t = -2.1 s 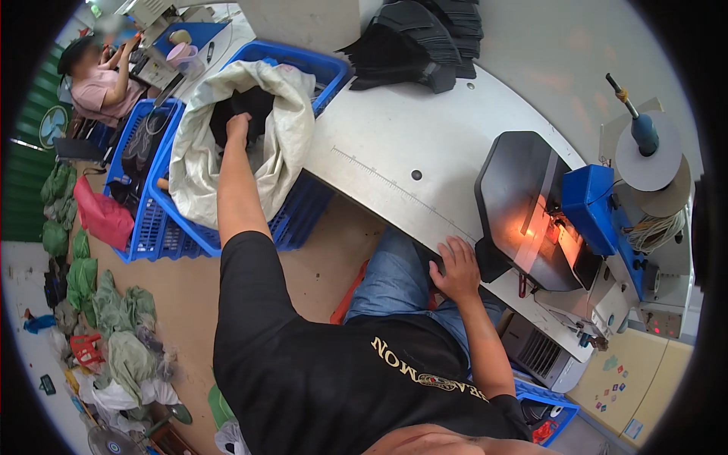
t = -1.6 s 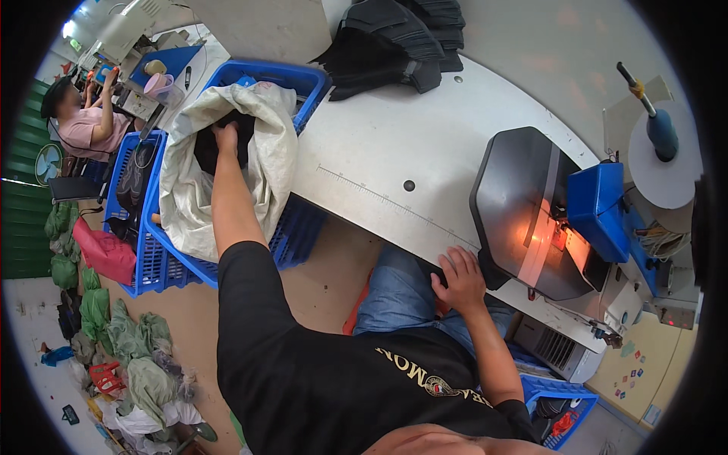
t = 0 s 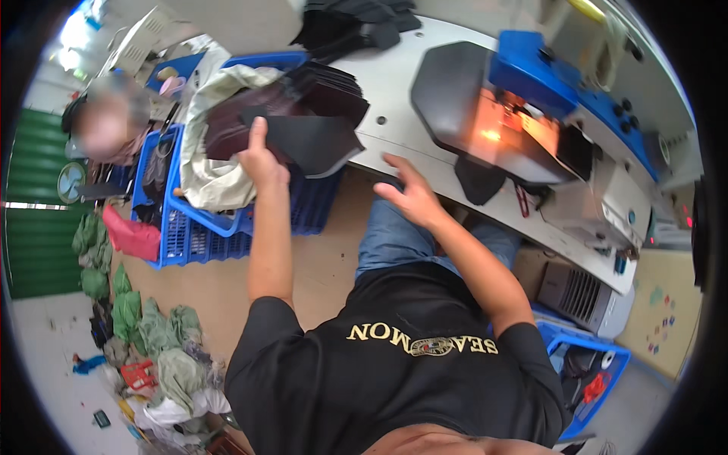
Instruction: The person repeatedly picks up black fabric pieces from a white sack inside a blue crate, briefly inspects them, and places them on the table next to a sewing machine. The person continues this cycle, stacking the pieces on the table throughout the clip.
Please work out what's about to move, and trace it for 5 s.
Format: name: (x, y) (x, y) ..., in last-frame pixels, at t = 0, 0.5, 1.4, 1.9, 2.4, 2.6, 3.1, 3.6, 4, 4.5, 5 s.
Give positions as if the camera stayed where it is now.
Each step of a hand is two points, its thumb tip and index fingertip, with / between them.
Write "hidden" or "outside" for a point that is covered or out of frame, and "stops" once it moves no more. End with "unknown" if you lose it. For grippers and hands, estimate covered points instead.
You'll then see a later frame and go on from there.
stack of black and maroon fabric pieces: (293, 119) (360, 133) (362, 145) (369, 145) (368, 137) (361, 134) (364, 134) (373, 147) (361, 167) (321, 75) outside
left hand: (260, 120)/(257, 115) (338, 136)/(329, 127) (354, 133)/(357, 128) (354, 110)/(359, 118) (357, 151)/(356, 137) (337, 135)/(347, 131) (332, 148)/(347, 140) (357, 176)/(356, 154) (324, 174)/(352, 159) (254, 93)/(291, 64) outside
right hand: (376, 190)/(389, 155) (377, 173)/(401, 139) (392, 154)/(396, 152) (381, 152)/(387, 141) (379, 154)/(374, 136) (369, 163)/(356, 130) (366, 183)/(362, 133) (375, 158)/(374, 145) (388, 159)/(373, 151) (394, 178)/(401, 155) (397, 195)/(400, 171)

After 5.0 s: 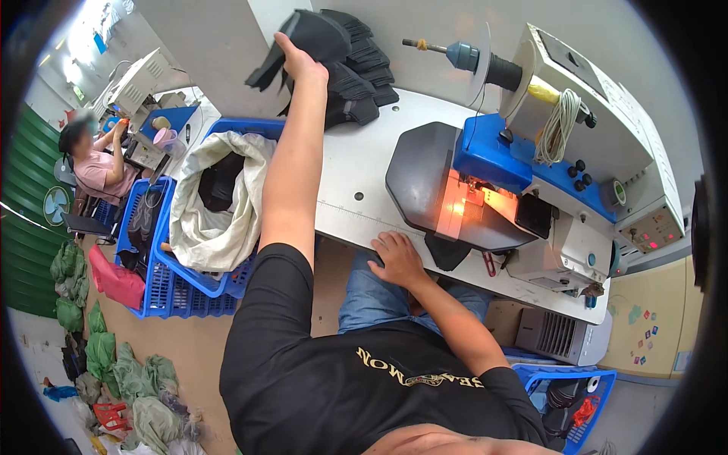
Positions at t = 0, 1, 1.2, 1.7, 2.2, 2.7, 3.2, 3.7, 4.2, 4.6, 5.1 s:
stack of black and maroon fabric pieces: (309, 41) (316, 68) (320, 68) (311, 89) (311, 89) (311, 89) (311, 89) (311, 89) (311, 89) (311, 89) hidden
white woven sack: (220, 202) (220, 202) (220, 202) (220, 202) (220, 202) (198, 215) (214, 265) (211, 270) stops
thin bundle of black fabric pieces: hidden hidden hidden hidden hidden hidden hidden hidden (197, 246) (200, 245) (177, 250)
left hand: (275, 35)/(295, 44) (317, 54)/(303, 76) (316, 55)/(302, 75) (281, 128)/(277, 137) (240, 210)/(238, 208) (154, 238)/(152, 233) (272, 276)/(264, 269) (225, 283)/(201, 291) (209, 260)/(195, 250) (204, 261)/(187, 251) (165, 247)/(148, 237)

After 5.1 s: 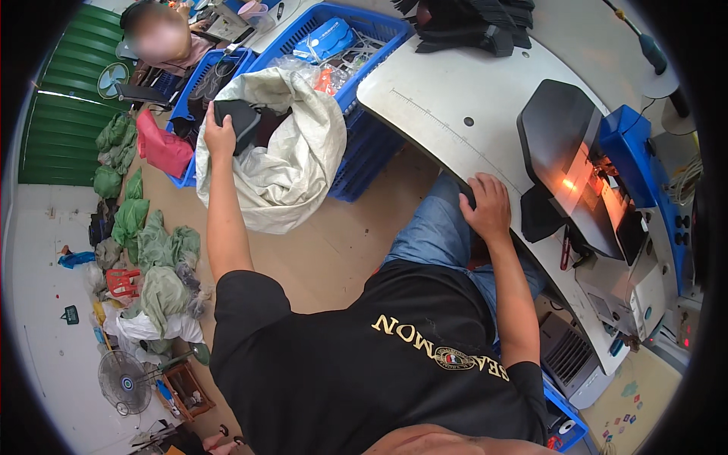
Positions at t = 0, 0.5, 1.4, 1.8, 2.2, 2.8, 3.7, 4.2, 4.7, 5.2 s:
thin bundle of black fabric pieces: (239, 121) (248, 75) (469, 219) (444, 219) (459, 151) (461, 129) (476, 132) (475, 124) (482, 139) (477, 130)
black fabric piece: (540, 214) (540, 214) (540, 214) (540, 214) (533, 210) (474, 172) hidden hidden hidden hidden
left hand: (225, 115)/(208, 103) (214, 76)/(215, 55) (464, 199)/(477, 175) (461, 197)/(472, 194) (471, 124)/(477, 127) (475, 103)/(481, 110) (506, 115)/(503, 104) (473, 92)/(466, 77) (488, 134)/(490, 117) (271, 135)/(262, 137)

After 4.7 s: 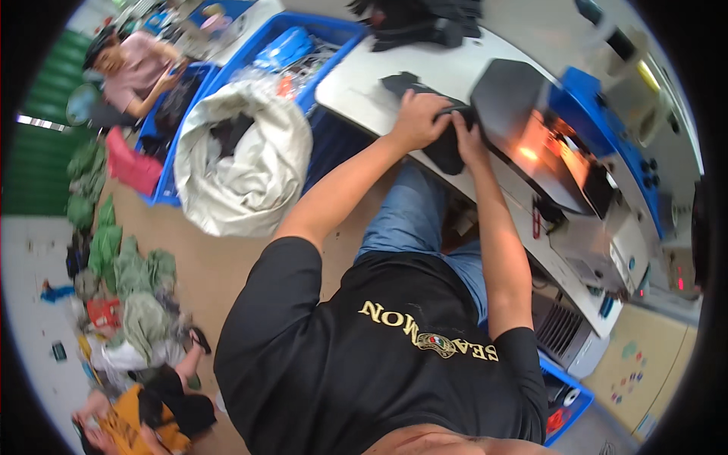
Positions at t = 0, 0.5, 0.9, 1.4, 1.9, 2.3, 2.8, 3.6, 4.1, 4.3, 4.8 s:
black fabric pieces with gray seam: (231, 134) (236, 131) (222, 105) (441, 113) (447, 115) (448, 110) (441, 114) stops
left hand: (447, 119)/(447, 104) (239, 142)/(230, 145) (213, 119)/(217, 113) (433, 104)/(440, 89) (448, 116)/(443, 99) (452, 115)/(453, 99) (452, 113)/(456, 98) (456, 125)/(450, 100) (279, 118)/(276, 114) (254, 142)/(241, 140) (235, 140)/(225, 141)
right hand: (455, 111)/(461, 114) (456, 117)/(468, 105) (458, 119)/(471, 109) (441, 125)/(442, 124) (463, 123)/(472, 117) (463, 110)/(471, 106) (465, 112)/(470, 105) (465, 102)/(470, 92) (484, 152)/(503, 141) (481, 153)/(500, 141) (479, 155)/(491, 145)

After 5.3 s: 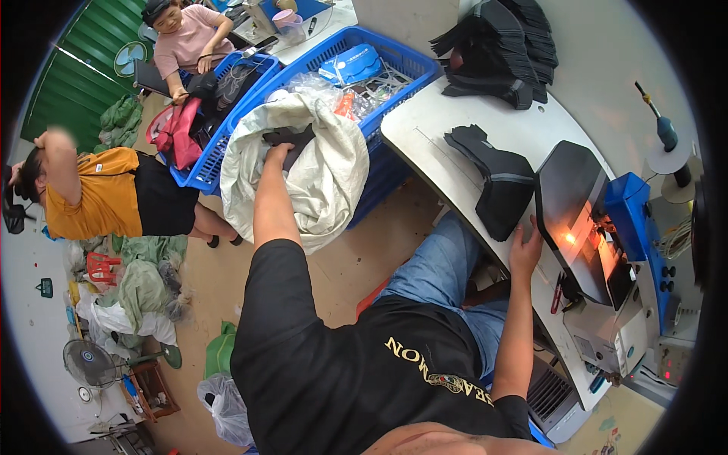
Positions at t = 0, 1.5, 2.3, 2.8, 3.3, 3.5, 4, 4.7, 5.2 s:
thick stack of black and maroon fabric pieces: (292, 143) (286, 133) (270, 130) (266, 139) (253, 102) (264, 116) (246, 148) (444, 261) (460, 244)
left hand: (289, 146)/(281, 149) (291, 143)/(277, 134) (268, 114)/(271, 94) (248, 131)/(244, 104) (235, 65)/(236, 44) (243, 88)/(239, 73) (198, 121)/(210, 88) (397, 201)/(401, 156) (391, 225)/(414, 202)
right hand: (519, 225)/(532, 216) (509, 220)/(522, 209) (509, 221)/(519, 213) (510, 225)/(517, 218) (510, 224)/(515, 217) (510, 225)/(515, 218) (516, 235)/(517, 232) (480, 250)/(442, 235) (454, 263)/(473, 214)

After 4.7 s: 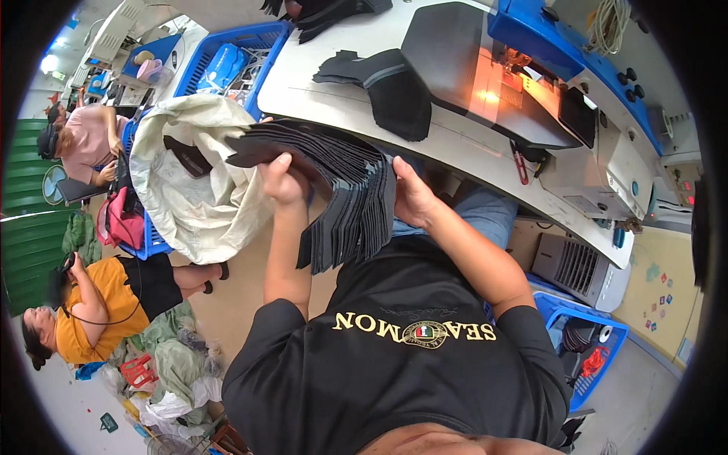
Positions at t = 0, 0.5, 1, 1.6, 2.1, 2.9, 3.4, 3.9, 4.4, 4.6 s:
thick stack of black and maroon fabric pieces: (336, 188) (326, 164) (312, 165) (313, 149) (309, 144) outside outside (266, 35) outside outside
left hand: (282, 158)/(268, 119) (274, 183)/(310, 149) (277, 204)/(300, 138) (284, 164)/(312, 137) (253, 184)/(285, 133) outside outside (232, 31)/(246, 25) outside outside
right hand: (395, 158)/(358, 164) (354, 184)/(357, 128) (335, 213)/(346, 124) (340, 190)/(355, 110) (350, 202)/(353, 110) (441, 165)/(449, 154) stops

